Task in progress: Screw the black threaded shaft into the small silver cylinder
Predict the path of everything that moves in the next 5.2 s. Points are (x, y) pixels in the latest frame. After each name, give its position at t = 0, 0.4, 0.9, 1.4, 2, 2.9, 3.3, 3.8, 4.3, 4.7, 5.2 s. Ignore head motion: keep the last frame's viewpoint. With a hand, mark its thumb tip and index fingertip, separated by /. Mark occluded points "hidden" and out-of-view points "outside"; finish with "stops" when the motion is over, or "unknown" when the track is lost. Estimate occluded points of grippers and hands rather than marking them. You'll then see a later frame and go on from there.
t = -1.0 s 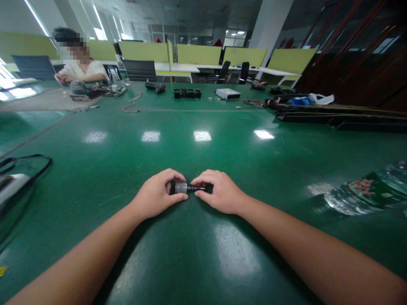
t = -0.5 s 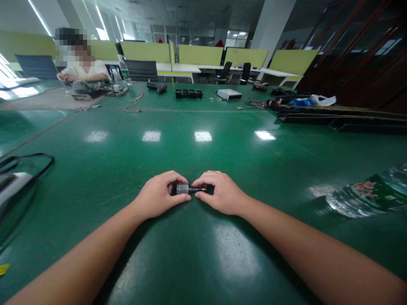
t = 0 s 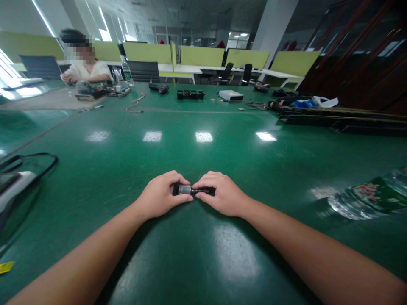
left hand: (192, 198)/(188, 188) (192, 198)/(187, 188) (192, 198)/(188, 188) (189, 190)/(185, 182) (189, 191)/(186, 183) (191, 194)/(187, 185) stops
right hand: (197, 196)/(192, 191) (198, 195)/(193, 191) (199, 195)/(196, 192) (209, 184)/(207, 182) (204, 187)/(200, 184) (201, 191)/(194, 185) (198, 193)/(192, 189) (199, 194)/(194, 190) (203, 194)/(198, 191) stops

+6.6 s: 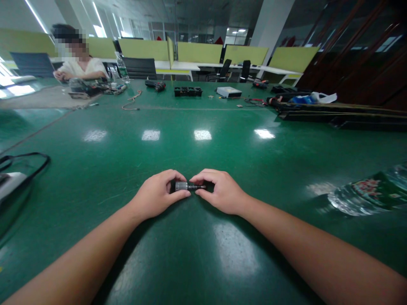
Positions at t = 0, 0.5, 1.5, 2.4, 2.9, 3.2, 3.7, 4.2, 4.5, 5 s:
right hand: (199, 191)/(190, 186) (195, 194)/(189, 189) (197, 193)/(195, 189) (205, 184)/(200, 182) (201, 190)/(191, 181) (199, 191)/(191, 187) (195, 193)/(190, 189) (195, 192)/(192, 190) (197, 194)/(194, 190) (200, 192)/(197, 189)

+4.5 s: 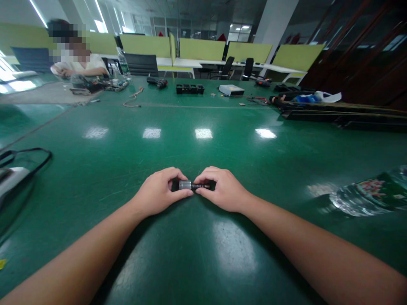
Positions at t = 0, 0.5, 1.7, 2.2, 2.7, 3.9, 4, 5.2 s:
right hand: (198, 191)/(195, 187) (201, 189)/(198, 187) (200, 188)/(194, 180) (199, 188)/(193, 183) (198, 190)/(192, 186) (207, 188)/(201, 186) (208, 187)/(202, 185) (201, 187)/(193, 178)

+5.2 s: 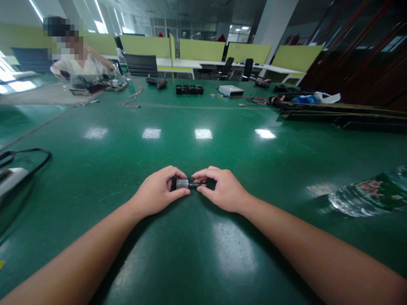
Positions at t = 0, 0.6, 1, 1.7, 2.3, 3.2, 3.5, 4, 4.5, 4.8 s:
right hand: (200, 188)/(192, 178) (200, 190)/(192, 186) (196, 192)/(189, 186) (199, 191)/(194, 188) (198, 192)/(197, 188) (206, 184)/(202, 183) (208, 181)/(204, 179) (204, 184)/(195, 179) (202, 188)/(191, 182) (200, 188)/(192, 182)

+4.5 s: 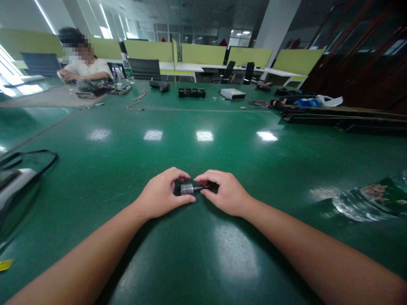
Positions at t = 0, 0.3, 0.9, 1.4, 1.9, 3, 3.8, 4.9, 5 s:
right hand: (205, 190)/(194, 184) (203, 190)/(195, 184) (198, 193)/(195, 190) (202, 193)/(198, 191) (206, 192)/(202, 190) (200, 194)/(193, 181) (201, 195)/(194, 187) stops

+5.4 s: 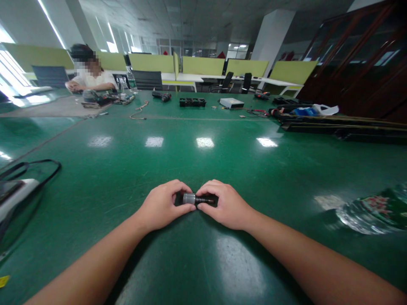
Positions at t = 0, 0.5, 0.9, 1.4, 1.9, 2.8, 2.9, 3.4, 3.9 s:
black threaded shaft: (204, 200) (204, 200) (204, 198) (205, 191) (201, 193) (202, 196) stops
left hand: (193, 207)/(192, 196) (194, 207)/(191, 197) (193, 204)/(189, 195) (192, 199)/(186, 192) (191, 200)/(187, 192) (194, 203)/(189, 193) (193, 199)/(191, 191) (194, 204)/(193, 194) (194, 203)/(193, 196)
right hand: (201, 206)/(196, 200) (201, 206)/(198, 201) (206, 202)/(203, 199) (217, 190)/(210, 189) (207, 196)/(201, 191) (204, 201)/(195, 189) (204, 201)/(195, 190) (202, 203)/(195, 197) (204, 202)/(198, 199)

